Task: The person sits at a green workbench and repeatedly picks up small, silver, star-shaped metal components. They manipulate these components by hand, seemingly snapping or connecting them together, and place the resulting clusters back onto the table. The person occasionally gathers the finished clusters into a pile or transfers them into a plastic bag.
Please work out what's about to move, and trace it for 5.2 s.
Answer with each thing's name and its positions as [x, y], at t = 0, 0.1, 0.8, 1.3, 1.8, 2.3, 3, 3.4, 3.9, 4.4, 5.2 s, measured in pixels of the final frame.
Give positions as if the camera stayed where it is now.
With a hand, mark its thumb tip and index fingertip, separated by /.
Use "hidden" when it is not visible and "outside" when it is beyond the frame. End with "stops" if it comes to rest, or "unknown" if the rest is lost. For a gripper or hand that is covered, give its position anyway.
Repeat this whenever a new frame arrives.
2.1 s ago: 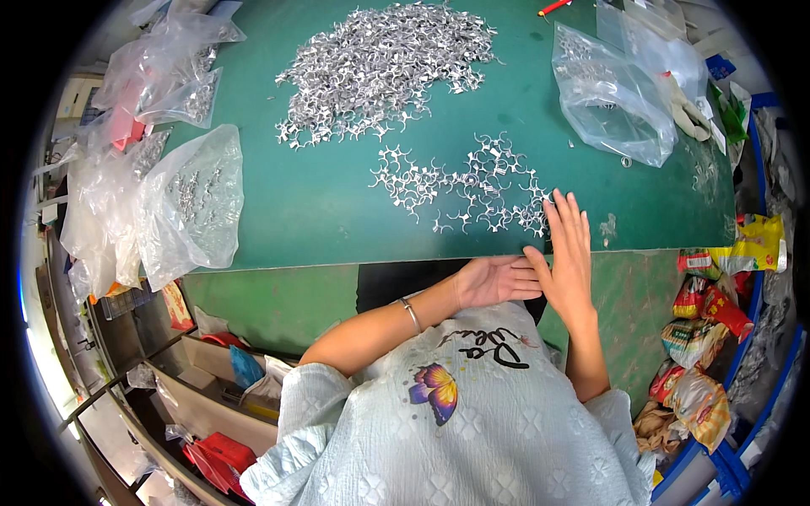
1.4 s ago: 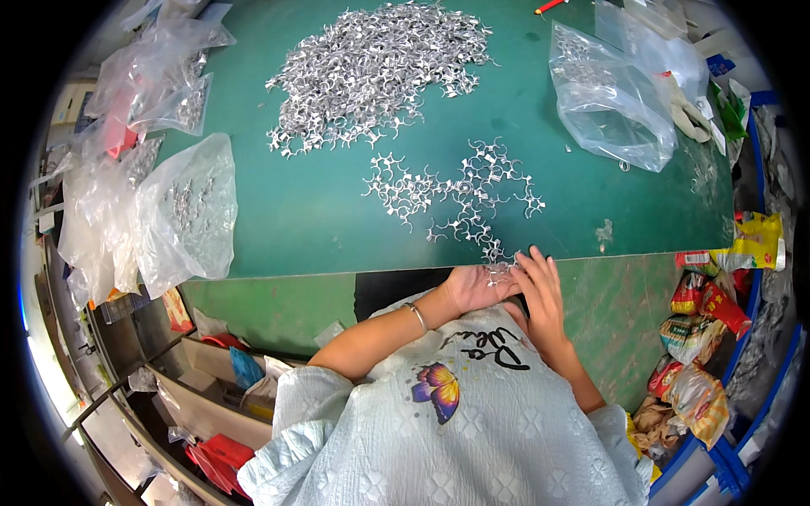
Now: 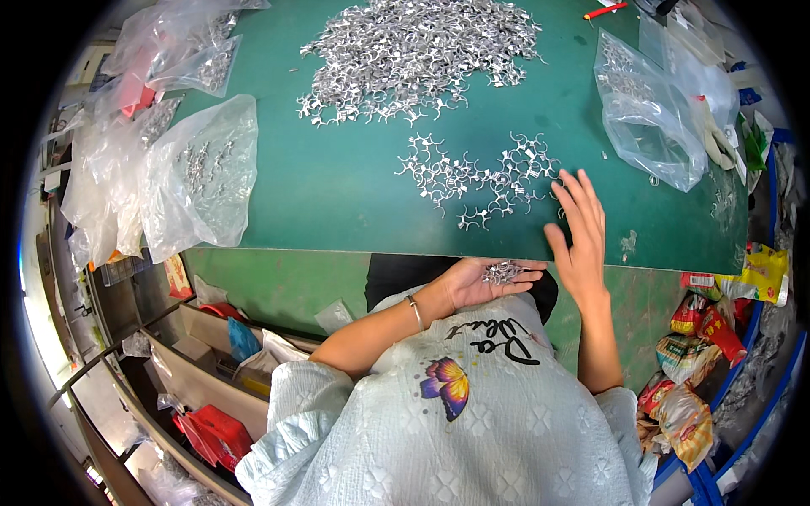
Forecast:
bunch of silver metal components: [501, 272] [502, 273] [506, 271] [507, 278] [505, 279] [504, 280] [503, 280] [503, 277] [504, 277] [505, 274] [504, 288]
small silver metal component: hidden hidden [523, 190] [539, 204] [563, 212] [587, 208] hidden hidden hidden hidden hidden
left hand: [510, 248]/[533, 256] [511, 249]/[535, 257] [507, 241]/[532, 254] [517, 260]/[535, 271] [518, 260]/[535, 273] [515, 263]/[533, 274] [512, 263]/[532, 272] [506, 253]/[531, 270] [500, 239]/[530, 252] [503, 237]/[530, 249] [519, 264]/[534, 285]
right hand: [548, 231]/[554, 194] [551, 226]/[554, 191] [530, 203]/[532, 186] [541, 208]/[546, 192] [570, 211]/[565, 199] [596, 201]/[584, 194] [629, 166]/[624, 155] [535, 197]/[534, 161] [519, 270]/[525, 226] [511, 269]/[516, 234] [546, 230]/[549, 211]

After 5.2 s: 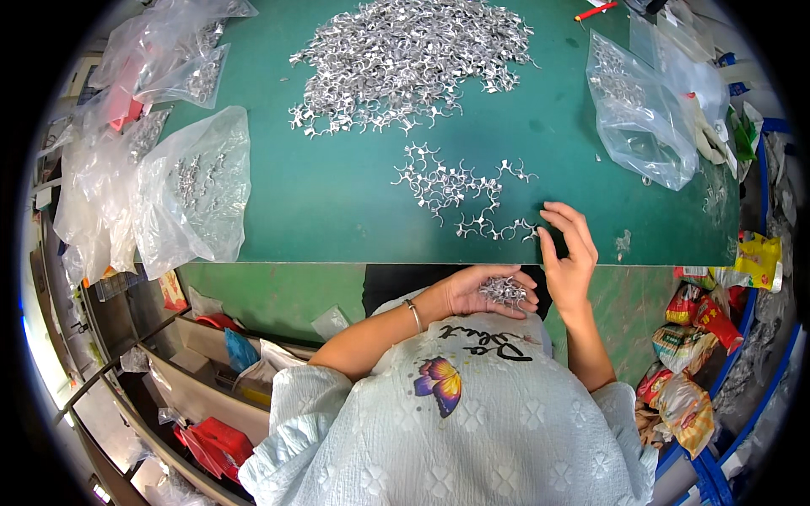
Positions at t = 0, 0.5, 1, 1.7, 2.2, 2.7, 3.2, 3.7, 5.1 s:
bunch of silver metal components: [502, 291] [500, 289] [499, 286] [499, 279] [499, 290] [498, 287] [496, 282] [489, 277] [435, 281]
left hand: [516, 267]/[531, 286] [515, 271]/[526, 283] [509, 260]/[527, 278] [500, 245]/[527, 268] [512, 267]/[524, 282] [509, 263]/[525, 279] [498, 241]/[524, 257] [489, 244]/[507, 251] [436, 252]/[447, 267]
right hand: [542, 233]/[545, 214] [525, 243]/[529, 225] [515, 242]/[518, 229] [528, 213]/[525, 182] [519, 255]/[519, 236] [502, 248]/[503, 221] [508, 266]/[512, 233] [477, 266]/[470, 240] [486, 221]/[485, 205]

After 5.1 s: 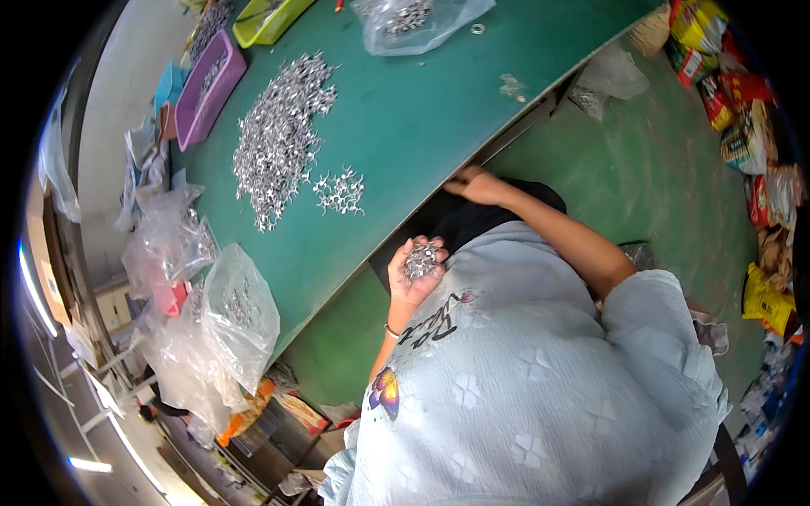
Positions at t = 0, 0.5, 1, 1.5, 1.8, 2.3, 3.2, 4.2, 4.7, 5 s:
bunch of silver metal components: [420, 261] [427, 274] [430, 266] [419, 270] [419, 269] [358, 267] [253, 313] [238, 308] [236, 305] [229, 310]
left hand: [403, 240]/[419, 243] [391, 248]/[401, 252] [399, 240]/[410, 242] [394, 252]/[404, 254] [399, 252]/[410, 253] [364, 239]/[387, 214] [268, 309]/[264, 298] [260, 289]/[253, 289] [256, 289]/[258, 291] [255, 290]/[259, 284]
right hand: [442, 187]/[438, 177] [418, 238]/[399, 216] [420, 239]/[418, 232] [431, 260]/[429, 250] [433, 259]/[431, 253] [434, 220]/[424, 220] [402, 165]/[389, 161] [399, 166]/[389, 168] stops

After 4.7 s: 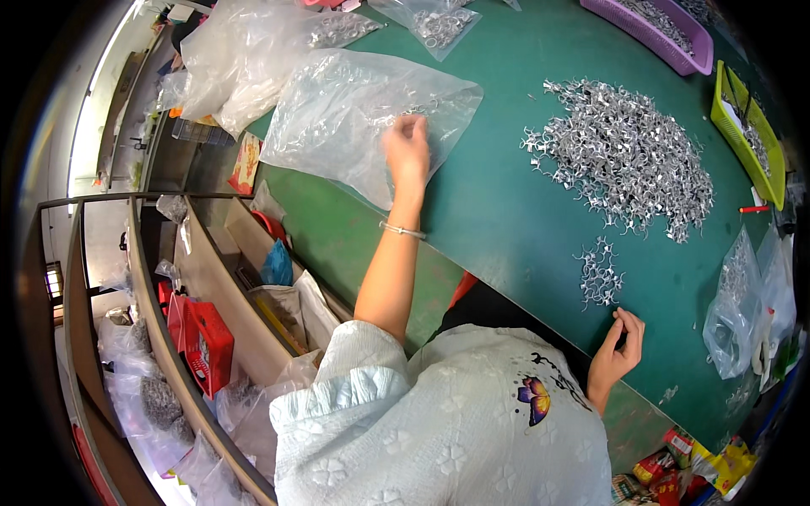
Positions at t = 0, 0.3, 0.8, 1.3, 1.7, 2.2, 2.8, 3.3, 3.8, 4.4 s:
small cluster of silver metal components: [599, 273] [599, 273] [599, 273] [592, 280] [595, 288] [574, 284] [574, 284] [550, 313] [520, 331] [438, 163]
left hand: [423, 121]/[419, 122] [430, 129]/[437, 130] [410, 128]/[378, 122] [566, 288]/[587, 283] [569, 297]/[590, 279] [540, 353]/[550, 357] [559, 304]/[579, 329] [543, 298]/[569, 324] [540, 321]/[548, 336] [428, 145]/[437, 134]
right hand: [621, 319]/[619, 310] [620, 319]/[618, 310] [618, 319]/[619, 309] [609, 307]/[615, 293] [631, 322]/[635, 304] [606, 326]/[624, 297] [550, 361]/[562, 334] [539, 342]/[542, 311] [546, 354]/[546, 346] [608, 324]/[607, 315]

